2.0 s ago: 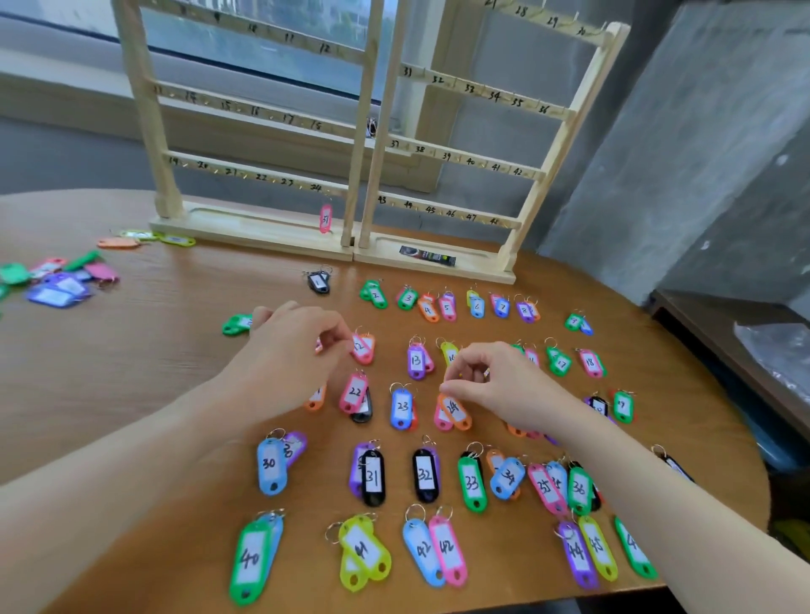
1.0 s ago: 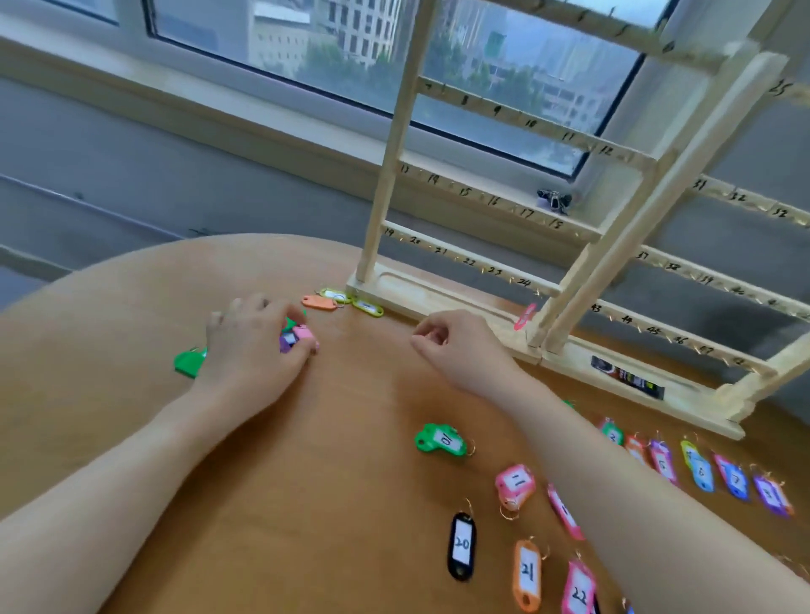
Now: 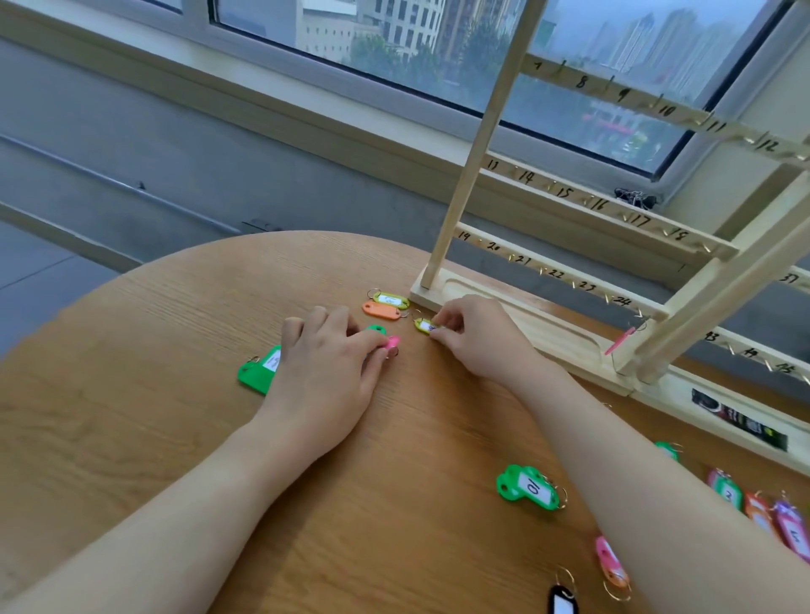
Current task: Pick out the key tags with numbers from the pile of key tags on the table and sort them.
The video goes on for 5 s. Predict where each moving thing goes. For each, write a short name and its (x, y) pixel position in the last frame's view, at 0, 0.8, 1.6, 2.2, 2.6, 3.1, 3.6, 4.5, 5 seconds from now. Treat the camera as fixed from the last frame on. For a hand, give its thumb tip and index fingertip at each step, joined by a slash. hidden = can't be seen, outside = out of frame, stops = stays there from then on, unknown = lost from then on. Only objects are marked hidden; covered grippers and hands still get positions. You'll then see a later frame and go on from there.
pink key tag 44: (391, 344) (418, 359) outside outside outside outside outside outside outside
yellow key tag 48: (425, 325) (488, 349) outside outside outside hidden outside outside outside
left hand: (386, 342)/(383, 345) (399, 341)/(409, 343) outside outside outside outside outside outside outside
right hand: (431, 328)/(433, 327) (492, 359)/(485, 362) outside outside outside unknown

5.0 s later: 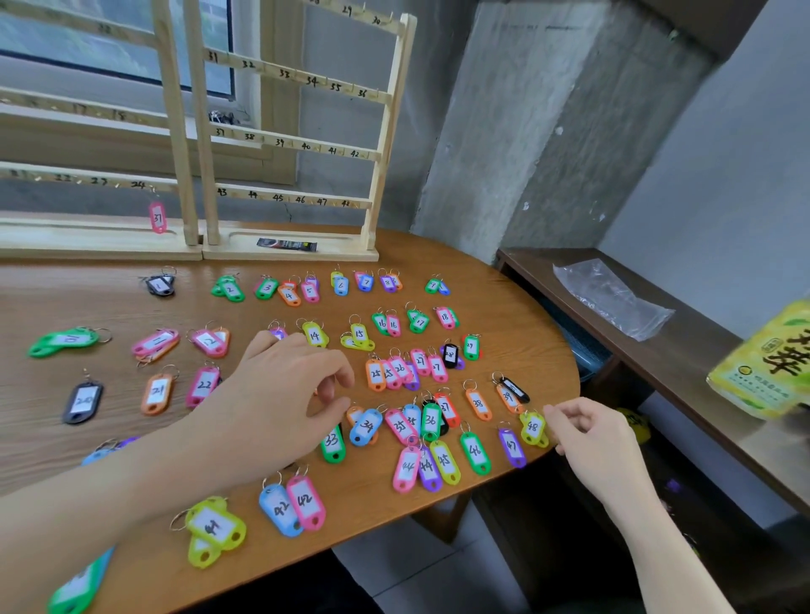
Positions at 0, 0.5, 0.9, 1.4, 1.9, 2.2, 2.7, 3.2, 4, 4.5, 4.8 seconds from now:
green key tag 43: outside outside outside outside outside outside outside outside outside (132, 257) (294, 361)
orange key tag 46: outside outside outside outside outside outside outside outside (55, 261) (286, 297) (364, 354)
left hand: (347, 397)/(346, 391) (193, 380)/(200, 376) outside outside outside outside outside outside outside (116, 254)/(124, 239) (282, 340)/(296, 335)
right hand: (545, 409)/(546, 416) (380, 328)/(382, 344) (135, 309)/(142, 325) outside outside outside outside outside (69, 248)/(50, 242) (294, 286)/(291, 282) (370, 338)/(363, 336)

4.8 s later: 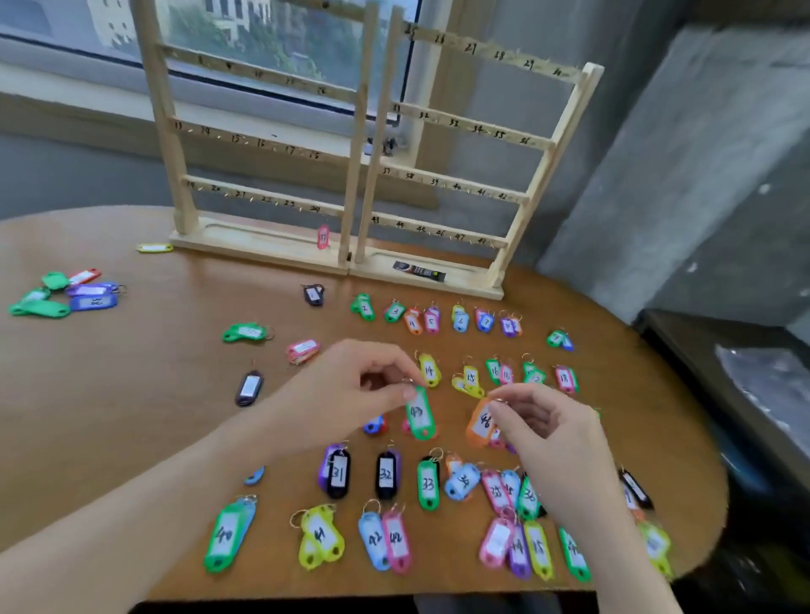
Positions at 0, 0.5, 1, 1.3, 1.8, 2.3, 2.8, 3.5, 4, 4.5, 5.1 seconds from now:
green key tag 43: (419, 413) (458, 542) (453, 541) stops
orange key tag 46: (483, 422) (546, 502) (521, 515) (545, 519) (607, 551) (581, 553) (575, 545) stops
left hand: (412, 390)/(426, 389) (471, 516)/(473, 514) (475, 514)/(466, 506) (485, 482)/(477, 482) (526, 503)/(513, 503) (502, 496)/(492, 498) (480, 478)/(482, 468) (204, 349)/(212, 345) (11, 315)/(27, 303) (4, 306)/(51, 284) (50, 304)/(54, 297)
right hand: (492, 406)/(487, 404) (556, 487)/(554, 484) (531, 500)/(530, 497) (555, 507)/(553, 498) (622, 539)/(627, 544) (590, 530)/(600, 539) (592, 519)/(599, 525) (369, 340)/(372, 347) (169, 308)/(173, 315) (94, 298)/(99, 290) (93, 300)/(115, 294)

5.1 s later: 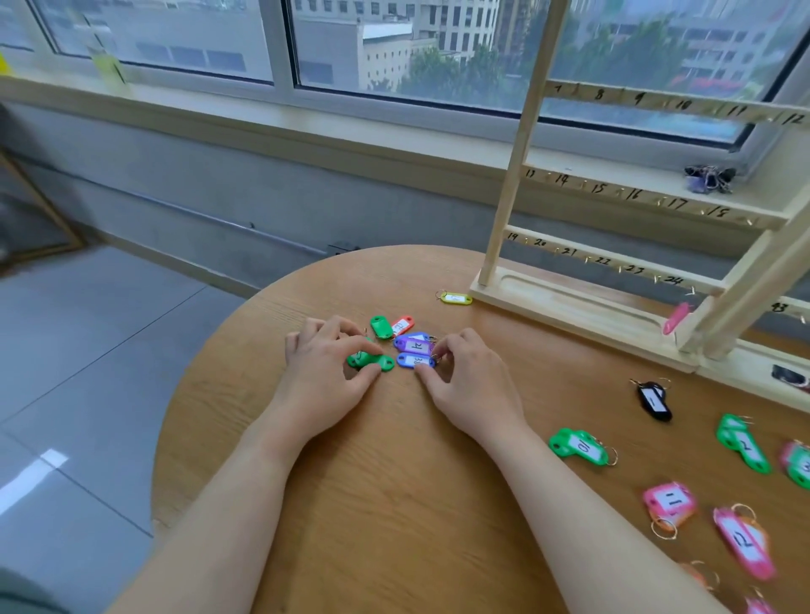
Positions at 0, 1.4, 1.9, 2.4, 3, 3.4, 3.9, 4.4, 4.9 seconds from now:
green key tag 19: (375, 362) (359, 330) (369, 348) (713, 451) outside outside outside outside outside
blue key tag 38: (415, 361) (389, 358) (564, 382) outside hidden outside outside outside outside
left hand: (382, 360)/(384, 352) (337, 327)/(353, 320) (350, 344)/(369, 332) (686, 432)/(705, 425) outside outside outside outside outside
right hand: (415, 361)/(430, 356) (377, 345)/(408, 343) (563, 361)/(562, 386) outside unknown

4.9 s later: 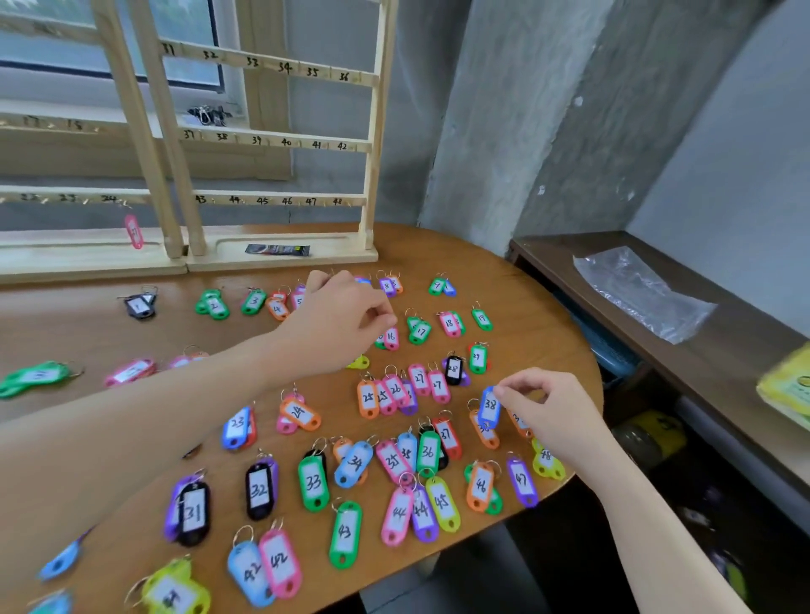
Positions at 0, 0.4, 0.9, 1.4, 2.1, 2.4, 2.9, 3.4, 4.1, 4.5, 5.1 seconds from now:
blue key tag 38: (489, 409) (485, 427) stops
green key tag with white label: outside outside outside outside outside outside outside outside outside (57, 351) outside
purple key tag 21: outside outside outside outside outside outside outside outside (56, 348) (189, 360) (122, 425)
left hand: (392, 307)/(391, 319) (354, 304)/(347, 320) (173, 315)/(170, 333) outside outside outside outside outside outside (52, 334)/(62, 324) outside
right hand: (494, 387)/(494, 393) (490, 401)/(491, 407) (397, 338)/(397, 351) (81, 332)/(94, 354) outside outside outside outside (68, 324)/(35, 334) (186, 340)/(185, 343) (113, 401)/(118, 409)

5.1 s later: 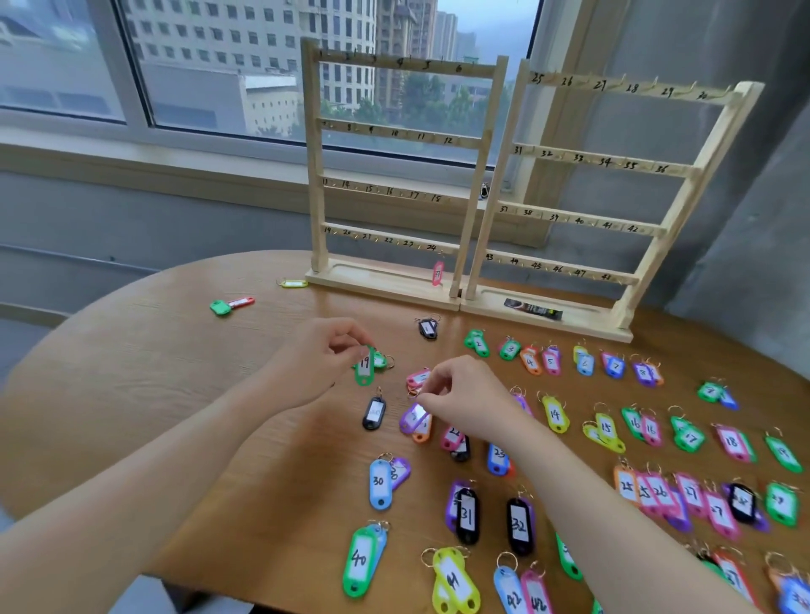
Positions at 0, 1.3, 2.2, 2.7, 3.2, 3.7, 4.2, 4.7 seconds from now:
green key tag with white label: (364, 366) (795, 454) outside hidden hidden hidden hidden hidden
blue key tag 37: (321, 380) (321, 380) (321, 380) (321, 380) (312, 372) (297, 362) (352, 351) (382, 372)
green numbered key tag: (220, 308) (220, 308) (220, 308) (220, 308) (220, 308) (222, 310) (290, 320) (331, 352)
left hand: (363, 347)/(370, 350) (805, 440)/(805, 438) (727, 372)/(733, 375) (305, 347)/(319, 342) (219, 335)/(216, 314) (227, 302)/(229, 301) (285, 317)/(290, 323) (321, 354)/(334, 354)
right hand: (421, 397)/(422, 404) outside outside/(809, 446) (436, 357)/(434, 365) (303, 369)/(314, 378) (299, 355)/(289, 365) (354, 350)/(346, 352) (380, 367)/(375, 372)

